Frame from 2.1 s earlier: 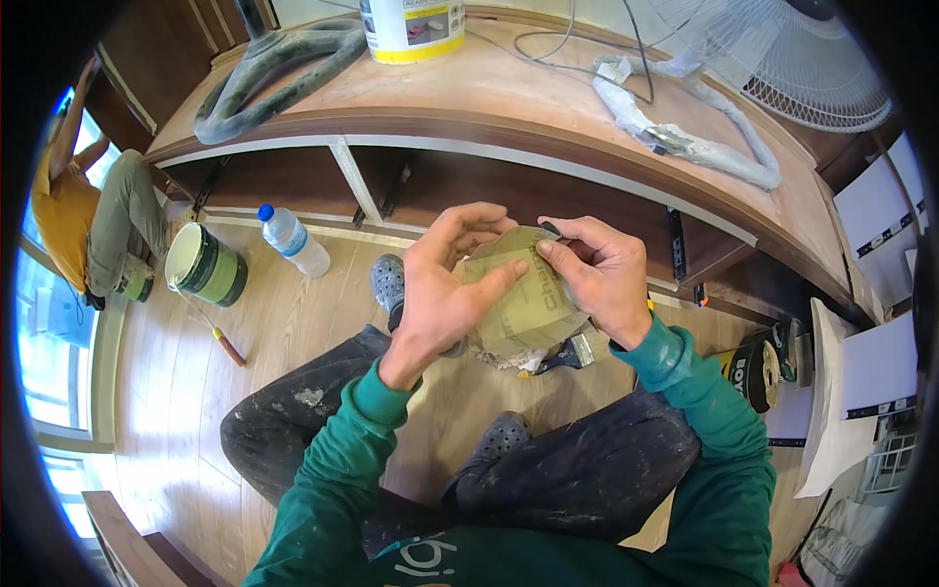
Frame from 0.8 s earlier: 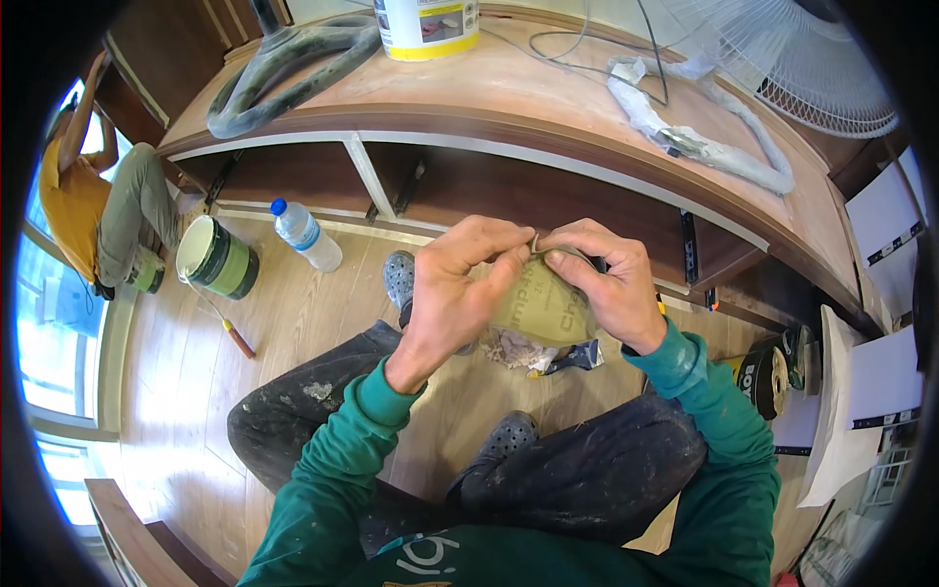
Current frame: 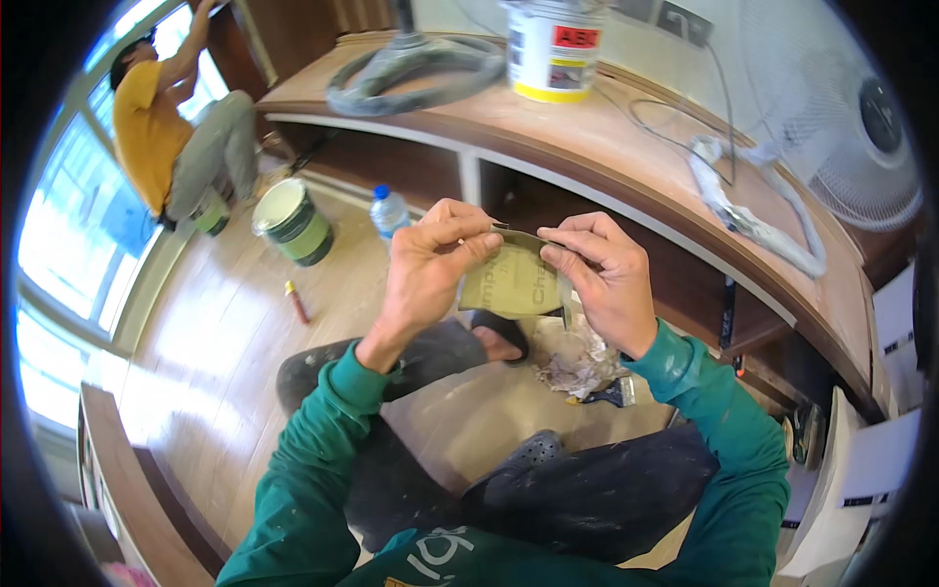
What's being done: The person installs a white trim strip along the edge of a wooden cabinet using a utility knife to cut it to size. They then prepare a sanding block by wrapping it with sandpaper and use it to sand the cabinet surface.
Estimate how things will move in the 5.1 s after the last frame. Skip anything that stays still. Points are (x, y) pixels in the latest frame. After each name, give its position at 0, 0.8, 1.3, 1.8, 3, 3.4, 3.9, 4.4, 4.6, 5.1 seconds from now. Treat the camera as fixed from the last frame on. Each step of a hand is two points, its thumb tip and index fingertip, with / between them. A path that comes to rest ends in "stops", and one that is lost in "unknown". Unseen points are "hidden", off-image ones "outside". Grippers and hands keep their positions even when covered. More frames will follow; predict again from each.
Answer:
olive-green sandpaper sheet: (515, 276) (344, 389) (335, 393) (330, 392) (378, 411) (404, 389) (448, 379) (449, 349) (456, 339) (450, 384)
left hand: (491, 244)/(495, 232) (317, 364)/(326, 362) (312, 365)/(325, 369) (310, 370)/(311, 358) (360, 390)/(347, 383) (387, 360)/(392, 348) (428, 364)/(419, 367) (423, 346)/(418, 351) (423, 337)/(416, 331) (455, 350)/(449, 342)
right hand: (547, 256)/(545, 234) (352, 360)/(355, 351) (341, 368)/(343, 362) (344, 364)/(342, 354) (397, 378)/(399, 373) (423, 363)/(421, 353) (452, 344)/(456, 339) (461, 334)/(468, 318) (484, 337)/(484, 319) (476, 352)/(468, 335)

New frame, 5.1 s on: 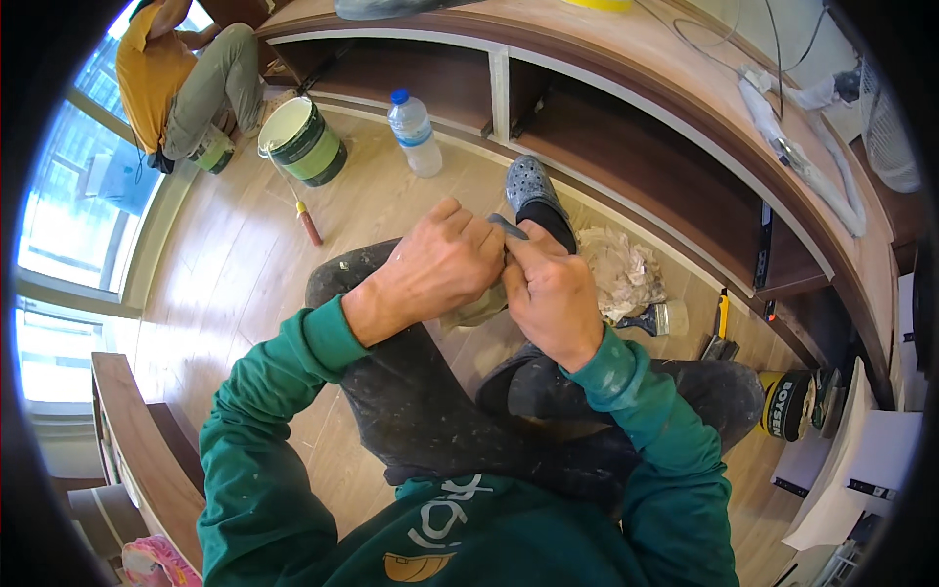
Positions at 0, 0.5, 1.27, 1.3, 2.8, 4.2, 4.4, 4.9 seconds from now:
olive-green sandpaper sheet: (484, 298) (473, 201) (519, 246) (517, 246) (343, 309) (344, 332) stops
left hand: (490, 259)/(483, 248) (449, 192)/(443, 178) (498, 216)/(497, 192) (500, 214)/(499, 194) (321, 287)/(325, 281) (332, 316)/(324, 294) (329, 315)/(318, 296) (327, 319)/(326, 309)
right hand: (515, 261)/(506, 241) (513, 238)/(543, 203) (560, 209)/(565, 195) (559, 210)/(564, 194) (358, 271)/(359, 261) (362, 296)/(350, 281) (361, 297)/(349, 286) (360, 303)/(350, 293)

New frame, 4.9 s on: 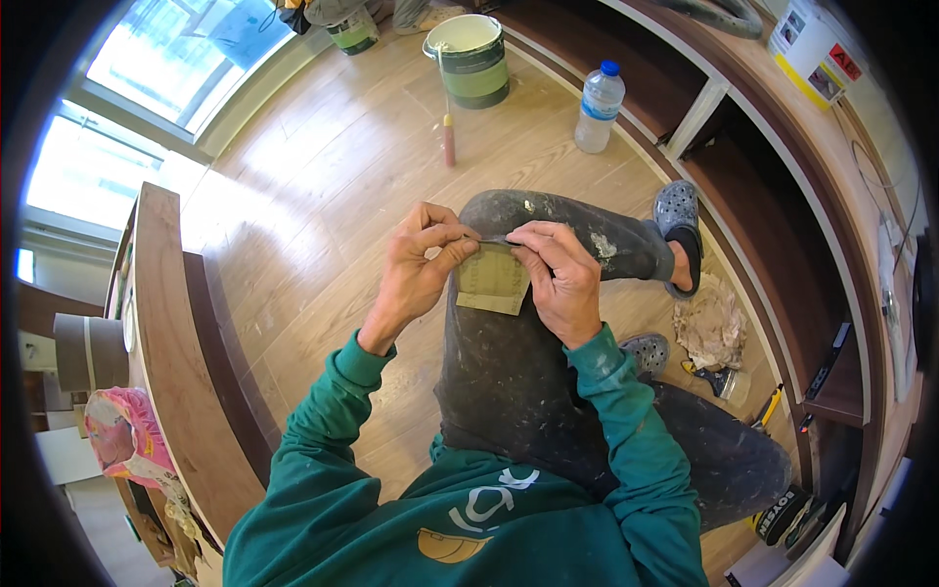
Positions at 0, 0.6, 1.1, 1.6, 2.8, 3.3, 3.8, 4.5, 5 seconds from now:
olive-green sandpaper sheet: (491, 276) (489, 275) (492, 267) (491, 265) (609, 242) (650, 236) (656, 240) (637, 251) (638, 256)
left hand: (473, 247)/(475, 236) (475, 240)/(479, 234) (466, 245)/(475, 220) (463, 248)/(474, 221) (586, 202)/(575, 171) (629, 232)/(622, 200) (628, 235)/(641, 194) (622, 221)/(607, 230) (639, 288)/(652, 204)
right hand: (523, 248)/(521, 234) (517, 245)/(513, 234) (525, 242)/(524, 217) (530, 247)/(530, 231) (641, 239)/(651, 251) (673, 235)/(684, 215) (687, 234)/(693, 226) (671, 233)/(672, 247) (670, 232)/(673, 241)

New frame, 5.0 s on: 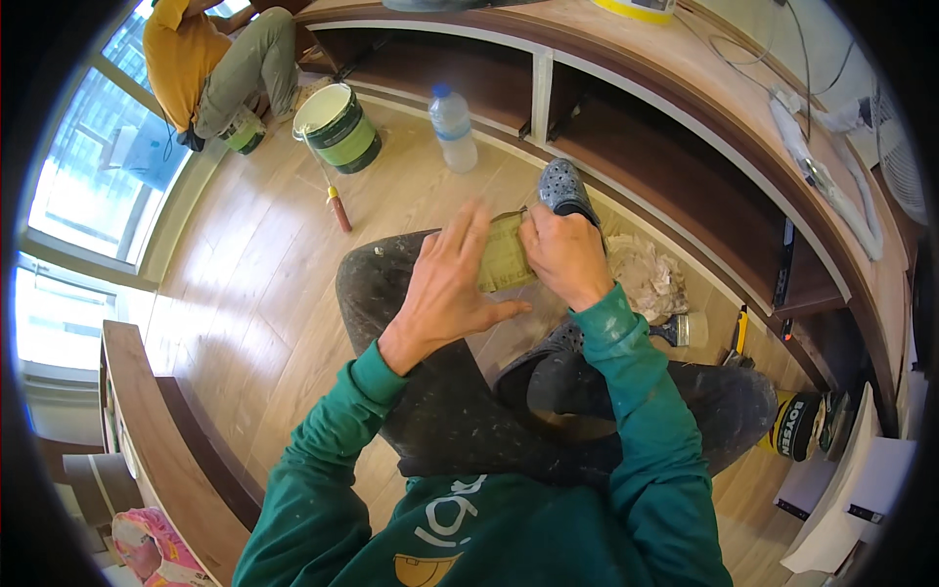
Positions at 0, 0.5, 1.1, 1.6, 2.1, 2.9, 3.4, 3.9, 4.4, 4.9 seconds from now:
olive-green sandpaper sheet: (503, 252) (509, 230) (517, 237) (520, 250) (508, 287) (519, 265) (517, 273) (547, 296) (569, 285) (560, 287)
left hand: (509, 282)/(482, 202) (503, 268)/(484, 193) (516, 278)/(498, 204) (514, 270)/(494, 209) (515, 252)/(520, 232) (496, 238)/(490, 219) (506, 309)/(515, 216) (519, 341)/(551, 249) (523, 331)/(571, 244) (513, 340)/(565, 257)
right hand: (523, 217)/(536, 224) (548, 239)/(549, 233) (539, 240)/(550, 227) (547, 249)/(546, 240) (529, 273)/(533, 250) (524, 257)/(527, 247) (536, 270)/(542, 251) (555, 355)/(582, 242) (594, 269)/(607, 241) (590, 255)/(597, 240)

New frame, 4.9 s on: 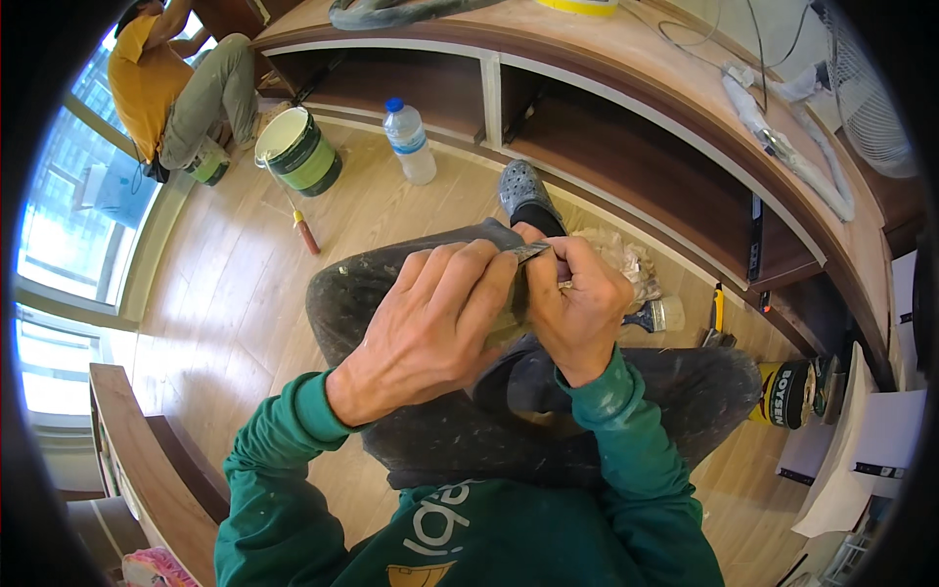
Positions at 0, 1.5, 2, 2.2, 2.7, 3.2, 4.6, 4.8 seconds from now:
olive-green sandpaper sheet: (518, 286) (500, 290) (506, 302) (514, 301) (522, 297) (517, 304) (517, 292) (523, 299)
left hand: (479, 343)/(516, 255) (474, 333)/(500, 237) (483, 346)/(517, 242) (482, 355)/(515, 243) (482, 300)/(474, 220) (492, 259)/(493, 254) (442, 318)/(486, 309) (452, 318)/(489, 316)
right hand: (545, 251)/(551, 235) (526, 334)/(550, 258) (520, 350)/(534, 291) (529, 351)/(542, 294) (537, 346)/(555, 293) (520, 338)/(531, 304) (535, 329)/(537, 280) (539, 338)/(534, 281)

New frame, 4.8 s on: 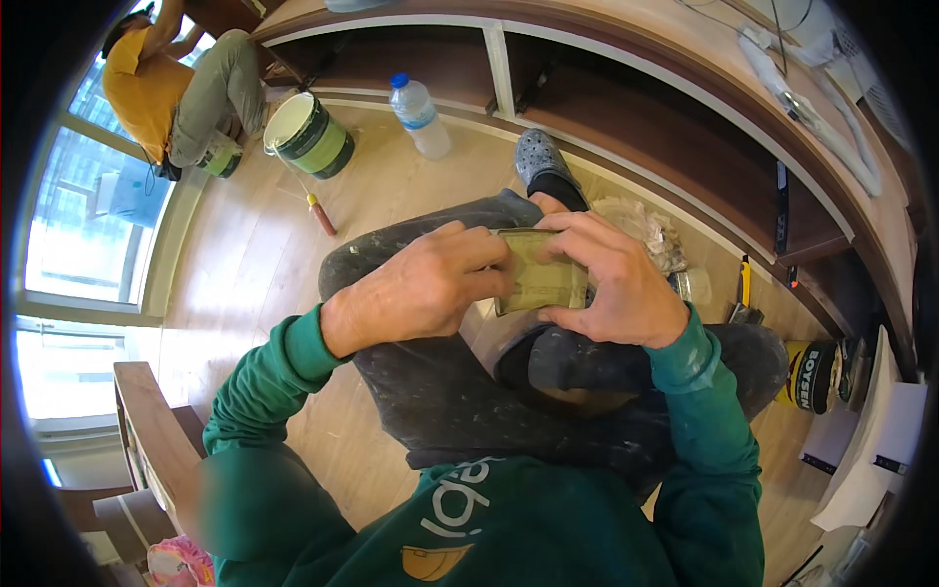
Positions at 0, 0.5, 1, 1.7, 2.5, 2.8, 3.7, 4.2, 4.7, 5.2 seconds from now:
olive-green sandpaper sheet: (537, 271) (525, 273) (521, 281) (475, 361) (591, 258) (593, 261) (358, 120) (251, 106) outside outside
left hand: (462, 293)/(500, 291) (471, 291)/(474, 291) (469, 289)/(471, 294) (455, 420)/(468, 281) (528, 327)/(583, 203) (536, 328)/(579, 221) (241, 201)/(223, 183) (234, 288)/(224, 285) (298, 311)/(275, 289) (216, 205)/(222, 206)
right hand: (556, 313)/(548, 252) (602, 283)/(570, 250) (578, 311)/(570, 316) (653, 397)/(665, 362) (604, 250)/(628, 252) (598, 247)/(628, 243) (374, 154)/(377, 94) (264, 120)/(273, 80) (258, 14)/outside (287, 2)/outside

